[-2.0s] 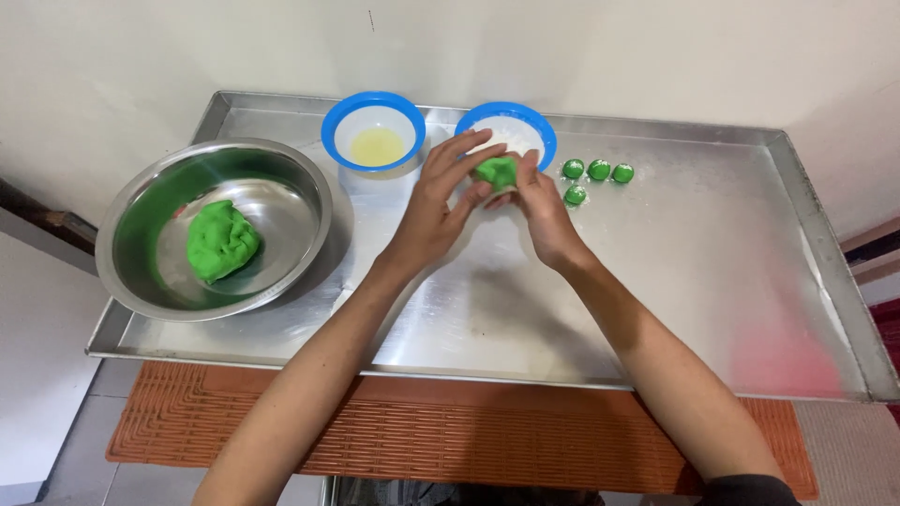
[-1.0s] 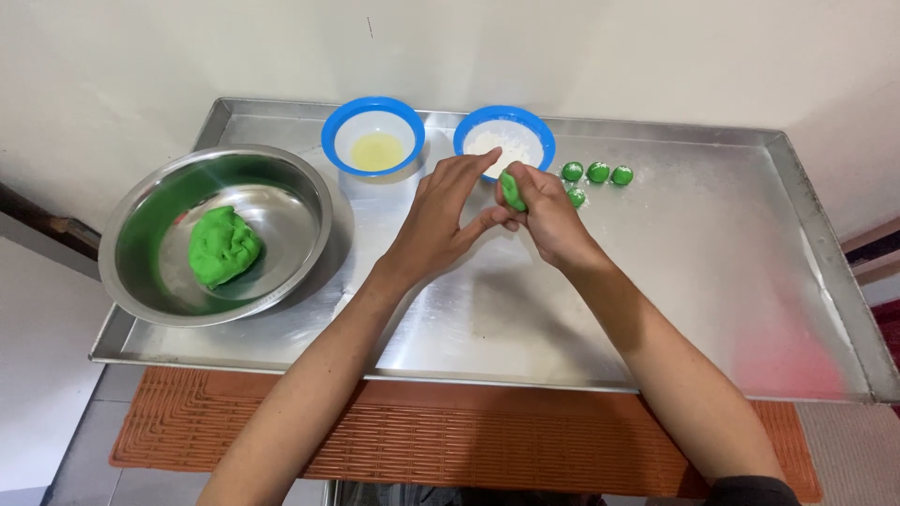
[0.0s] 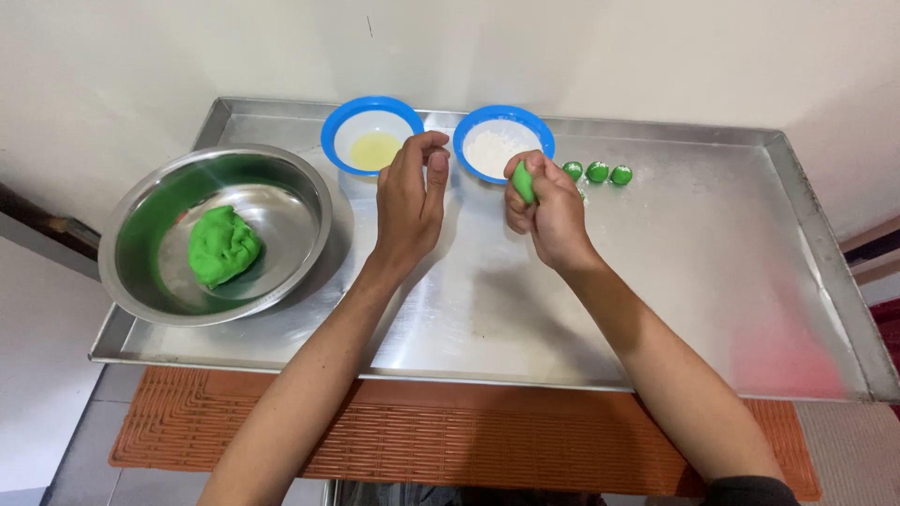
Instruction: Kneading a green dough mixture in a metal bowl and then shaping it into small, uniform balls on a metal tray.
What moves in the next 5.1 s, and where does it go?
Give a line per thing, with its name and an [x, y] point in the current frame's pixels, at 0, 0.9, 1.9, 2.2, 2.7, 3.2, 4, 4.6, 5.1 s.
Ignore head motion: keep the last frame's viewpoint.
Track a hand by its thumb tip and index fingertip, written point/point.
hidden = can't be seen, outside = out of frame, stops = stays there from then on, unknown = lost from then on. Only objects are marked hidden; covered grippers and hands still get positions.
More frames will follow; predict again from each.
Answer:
small piece of green dough: [523, 183] [510, 169] [499, 171] [503, 181] [512, 185] [503, 177] [515, 171] [507, 168] [521, 175]
left hand: [441, 149]/[443, 139] [451, 154]/[454, 153] [454, 157]/[459, 161] [454, 157]/[459, 163] stops
right hand: [530, 154]/[509, 168] [544, 139]/[490, 169] [521, 158]/[490, 163] [498, 173]/[484, 175] [521, 150]/[499, 181] [492, 175]/[481, 168] [504, 166]/[488, 176] [527, 148]/[488, 165] [502, 170]/[492, 182]

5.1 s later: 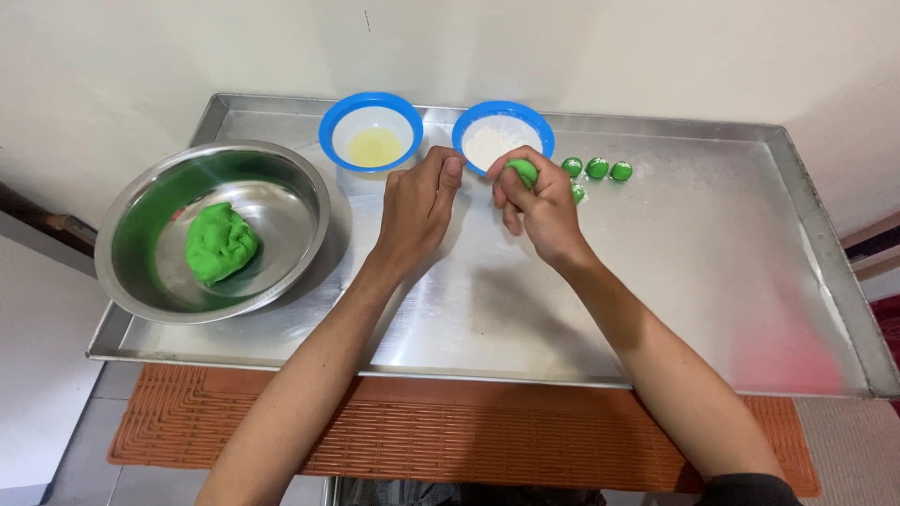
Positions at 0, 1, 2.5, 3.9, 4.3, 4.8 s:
small piece of green dough: [522, 173] [521, 175] [510, 173] [529, 188] [505, 159] [522, 184]
right hand: [503, 168]/[492, 179] [497, 165]/[500, 184] [521, 151]/[498, 184] [547, 138]/[540, 204] [492, 178]/[494, 133] [535, 146]/[503, 159]

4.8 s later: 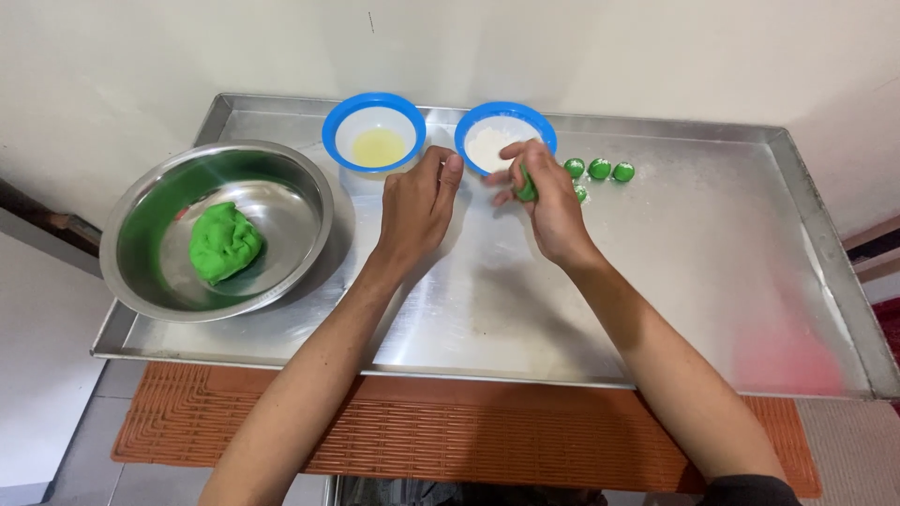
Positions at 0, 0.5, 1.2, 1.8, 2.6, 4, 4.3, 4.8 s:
small piece of green dough: [525, 184] [545, 192] [509, 267] [500, 269] [492, 271] [491, 274] [493, 281] [499, 277]
left hand: [458, 156]/[456, 168] [459, 157]/[455, 165] [456, 162]/[442, 144] [394, 117]/[389, 105] [423, 141]/[422, 128] [418, 147]/[416, 134] [420, 148]/[418, 138] [422, 162]/[421, 151]
right hand: [538, 146]/[505, 159] [563, 147]/[550, 193] [511, 195]/[501, 183] [436, 254]/[428, 211] [433, 219]/[441, 178] [459, 218]/[431, 199] [445, 241]/[432, 206] [448, 237]/[434, 202]

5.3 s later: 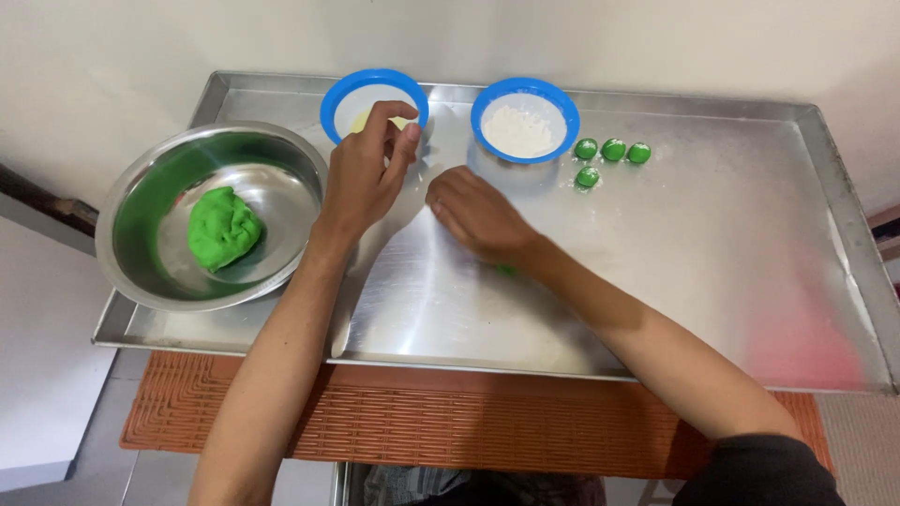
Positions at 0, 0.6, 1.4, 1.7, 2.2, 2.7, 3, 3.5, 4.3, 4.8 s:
small piece of green dough: [503, 267] [498, 261] [501, 259] [495, 265] [496, 261] [501, 257] [503, 260] [496, 248] [502, 251] [505, 249]
left hand: [415, 125]/[411, 117] [406, 116]/[403, 108] [577, 223]/[591, 163] [582, 241]/[606, 183] [589, 226]/[612, 163] [559, 209]/[576, 168] [540, 240]/[557, 188] [498, 217]/[514, 197] [505, 257]/[513, 220] [513, 277]/[517, 228]
right hand: [436, 216]/[433, 202] [422, 200]/[428, 204] [717, 68]/[680, 107] [754, 56]/[709, 96] [733, 60]/[687, 99] [714, 61]/[674, 103] [700, 68]/[666, 110] [680, 74]/[651, 116] [654, 81]/[640, 126] [654, 83]/[641, 127]

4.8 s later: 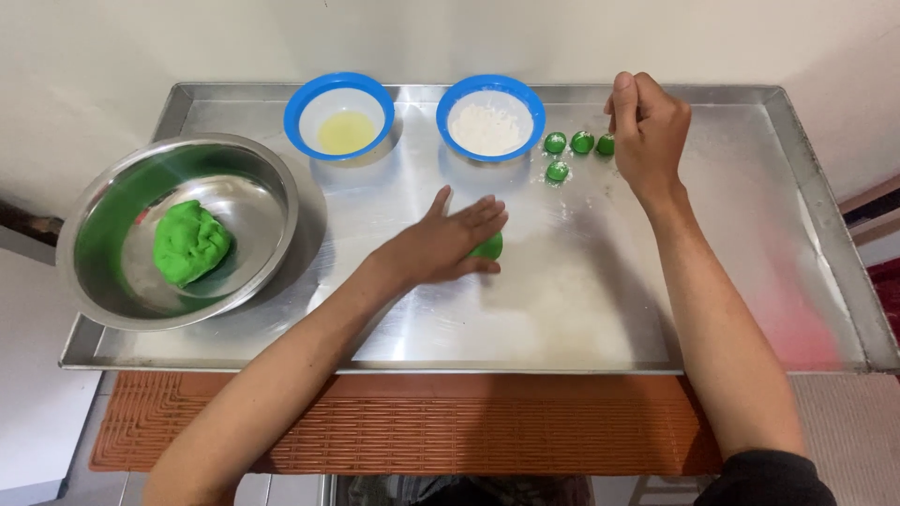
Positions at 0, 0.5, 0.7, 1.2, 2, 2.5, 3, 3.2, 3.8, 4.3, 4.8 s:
left hand: [495, 274]/[498, 225] [492, 273]/[501, 242] [495, 291]/[495, 268] [494, 280]/[500, 251] [487, 280]/[498, 255] [482, 267]/[494, 254] [460, 236]/[434, 196] [462, 224]/[436, 191] [467, 214]/[443, 188] [467, 217]/[451, 191] [480, 215]/[459, 193]
right hand: [622, 73]/[613, 117] [623, 73]/[617, 116] [624, 72]/[618, 115] [624, 74]/[619, 115] [621, 75]/[620, 119] [621, 77]/[618, 120] [620, 76]/[617, 118] [620, 78]/[618, 119] [618, 79]/[614, 120] [610, 83]/[606, 118] [607, 87]/[600, 117]

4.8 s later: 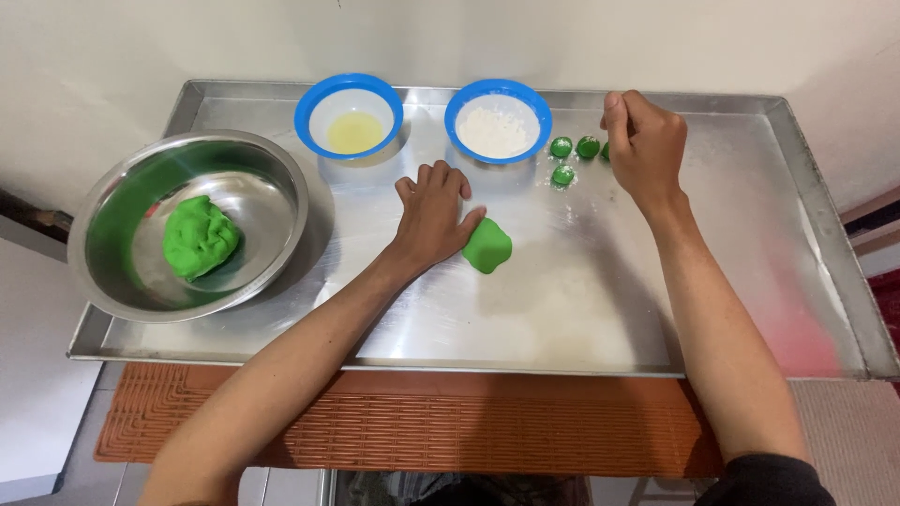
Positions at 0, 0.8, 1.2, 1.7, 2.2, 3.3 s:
left hand: [485, 217]/[464, 194] [482, 242]/[465, 195] [479, 237]/[460, 187] [478, 268]/[468, 196] [490, 274]/[489, 203] [484, 233]/[490, 215]

